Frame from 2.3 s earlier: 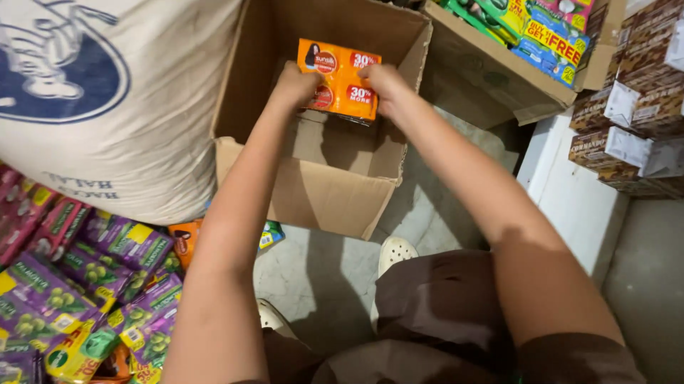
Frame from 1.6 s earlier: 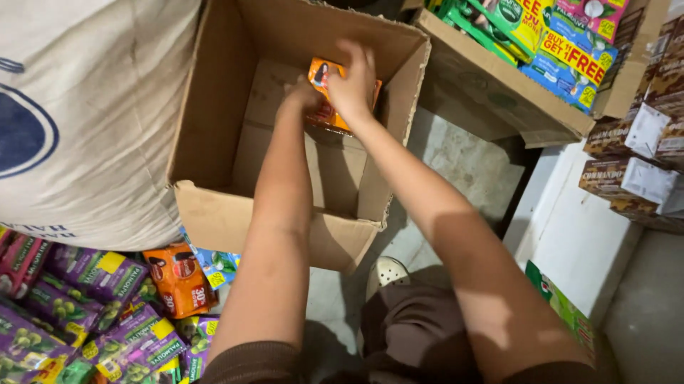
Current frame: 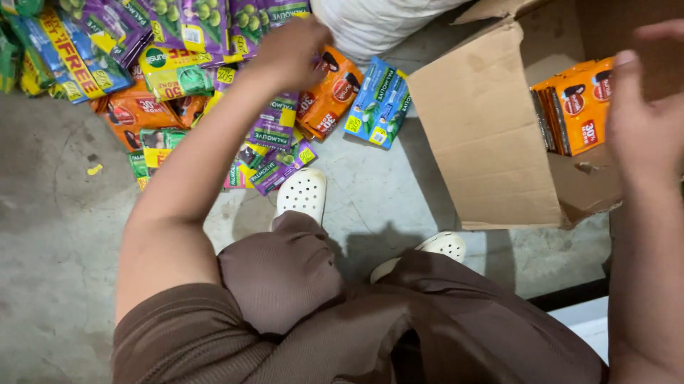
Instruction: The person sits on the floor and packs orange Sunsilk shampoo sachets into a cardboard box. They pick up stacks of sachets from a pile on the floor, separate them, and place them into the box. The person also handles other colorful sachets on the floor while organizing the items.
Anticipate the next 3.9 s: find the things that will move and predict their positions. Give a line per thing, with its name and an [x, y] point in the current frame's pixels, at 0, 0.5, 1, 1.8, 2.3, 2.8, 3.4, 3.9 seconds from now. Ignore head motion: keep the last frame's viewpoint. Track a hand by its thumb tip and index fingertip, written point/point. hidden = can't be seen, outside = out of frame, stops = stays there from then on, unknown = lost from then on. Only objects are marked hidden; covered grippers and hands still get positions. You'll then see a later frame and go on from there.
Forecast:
orange Sunsilk sachet strip: [327, 92] [323, 114] [577, 46] outside outside outside outside outside
left hand: [322, 74]/[326, 42] [320, 128]/[326, 105] [506, 42]/outside outside outside outside outside outside
right hand: [631, 81]/[635, 65] [554, 99]/[560, 88] [631, 161]/[577, 67] outside outside [616, 256]/[621, 208] outside outside

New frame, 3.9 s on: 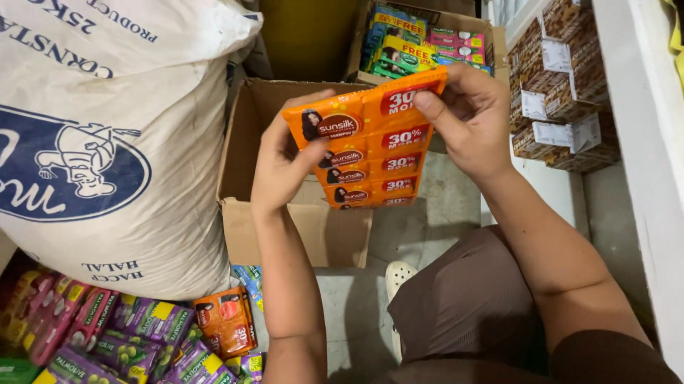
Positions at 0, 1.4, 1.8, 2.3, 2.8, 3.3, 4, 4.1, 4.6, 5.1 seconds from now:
orange Sunsilk sachet strip: [369, 144] [422, 115] [414, 127] [379, 125] [381, 104] [406, 103] [392, 129] [394, 129] [406, 88] [414, 102]
left hand: [306, 142]/[321, 112] [335, 195]/[340, 183] [337, 194]/[336, 178] [344, 103]/[319, 102] [332, 67]/[310, 74] [331, 184]/[333, 163] [321, 182]/[296, 131] [315, 201]/[297, 149] [319, 151]/[291, 106] [337, 179]/[340, 162]
right hand: [420, 97]/[421, 88] [509, 40]/[460, 24] [511, 38]/[466, 21] [433, 90]/[386, 83] [412, 88]/[380, 75] [475, 48]/[432, 31] [457, 53]/[422, 43] [457, 54]/[419, 43] [453, 60]/[414, 50] [490, 43]/[444, 25]

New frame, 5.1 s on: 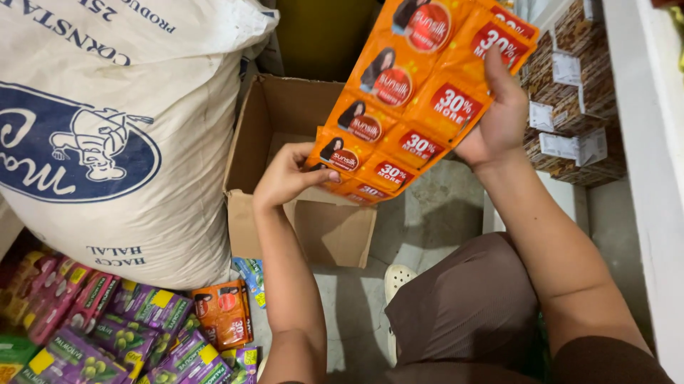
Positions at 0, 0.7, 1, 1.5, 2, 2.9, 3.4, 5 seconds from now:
orange Sunsilk sachet strip: [417, 101] [390, 121] [383, 127] [362, 128] [350, 143] [320, 151] [331, 156] [325, 169]
left hand: [336, 176]/[340, 159] [327, 193]/[329, 168] [325, 188]/[323, 156] [337, 110]/[309, 115] [317, 101]/[273, 86] [300, 143]/[296, 133] [326, 165]/[305, 133] unknown
right hand: [497, 46]/[451, 25] [455, 64]/[419, 49] [440, 75]/[401, 63] [408, 104]/[372, 99] [418, 95]/[348, 114] [334, 147]/[333, 147] [334, 144]/[353, 138] [315, 152]/[311, 147]

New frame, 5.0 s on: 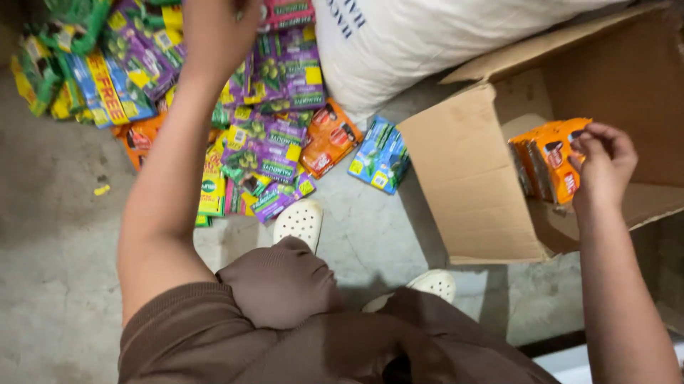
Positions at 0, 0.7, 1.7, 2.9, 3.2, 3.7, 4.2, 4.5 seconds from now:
orange Sunsilk sachet strip: [560, 158] [601, 116] stops
orange Sunsilk sachet strip: [329, 137] [333, 157] outside outside outside outside [577, 182] [599, 160]
right hand: [584, 135]/[589, 127] [473, 163]/[502, 121] outside/[670, 96] outside outside/[682, 124] outside outside/[633, 181] outside/[677, 166]

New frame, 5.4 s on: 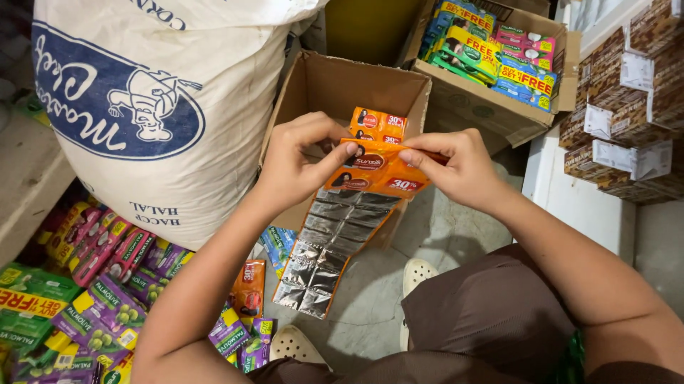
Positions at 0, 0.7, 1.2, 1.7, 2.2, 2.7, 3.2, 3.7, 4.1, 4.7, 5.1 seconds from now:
orange Sunsilk sachet strip: [353, 203] [357, 203] [356, 190] [348, 171] [382, 144] [423, 143] [424, 126] [385, 140] [384, 137] [380, 141] [397, 121]
left hand: [353, 149]/[349, 143] [371, 149]/[365, 144] [357, 132]/[355, 129] [332, 95]/[327, 102] [339, 87]/[348, 59] [360, 209]/[365, 198] [342, 148]/[351, 152] [330, 117]/[349, 122] [337, 120]/[359, 124] [351, 127]/[357, 99] [339, 108]/[357, 70]
right hand: [406, 157]/[405, 149] [403, 146]/[399, 138] [420, 134]/[417, 128] [432, 123]/[429, 105] [425, 134]/[412, 115] [479, 97]/[468, 68] [505, 100]/[475, 64] [435, 151]/[426, 121] [421, 122]/[418, 95] [422, 122]/[436, 89] [432, 106]/[414, 88]

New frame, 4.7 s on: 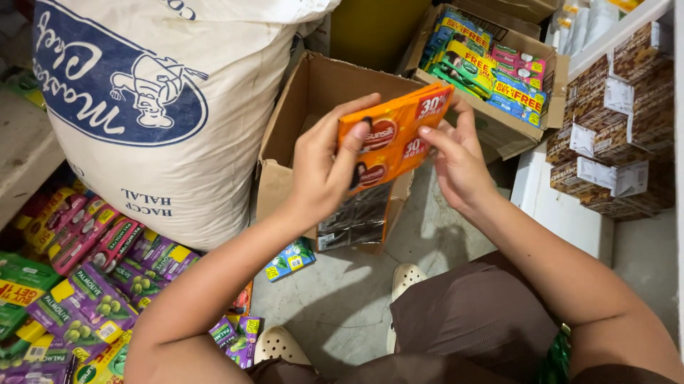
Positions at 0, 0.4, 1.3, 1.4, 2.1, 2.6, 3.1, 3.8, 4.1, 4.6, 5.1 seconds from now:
orange Sunsilk sachet strip: [387, 144] [405, 126] [422, 157] [405, 154] [399, 137] [376, 129] [336, 120] [353, 144] [358, 147] [323, 137] [305, 167]
left hand: [364, 127]/[371, 101] [355, 107]/[372, 74] [322, 120]/[321, 130] [320, 112]/[327, 117] [327, 105]/[348, 106] [355, 130]/[336, 90] [317, 120]/[310, 110] [343, 148]/[326, 139] [346, 146]/[328, 132] [320, 133]/[306, 118] [196, 255]/[187, 255]
right hand: [426, 129]/[440, 100] [437, 115]/[420, 97] [488, 128]/[458, 114] [466, 138]/[441, 120] [426, 131]/[434, 109] [405, 116]/[417, 97] [360, 113]/[354, 111] [359, 124]/[371, 123] [356, 131]/[359, 137] [331, 112]/[328, 119] [255, 262]/[245, 257]

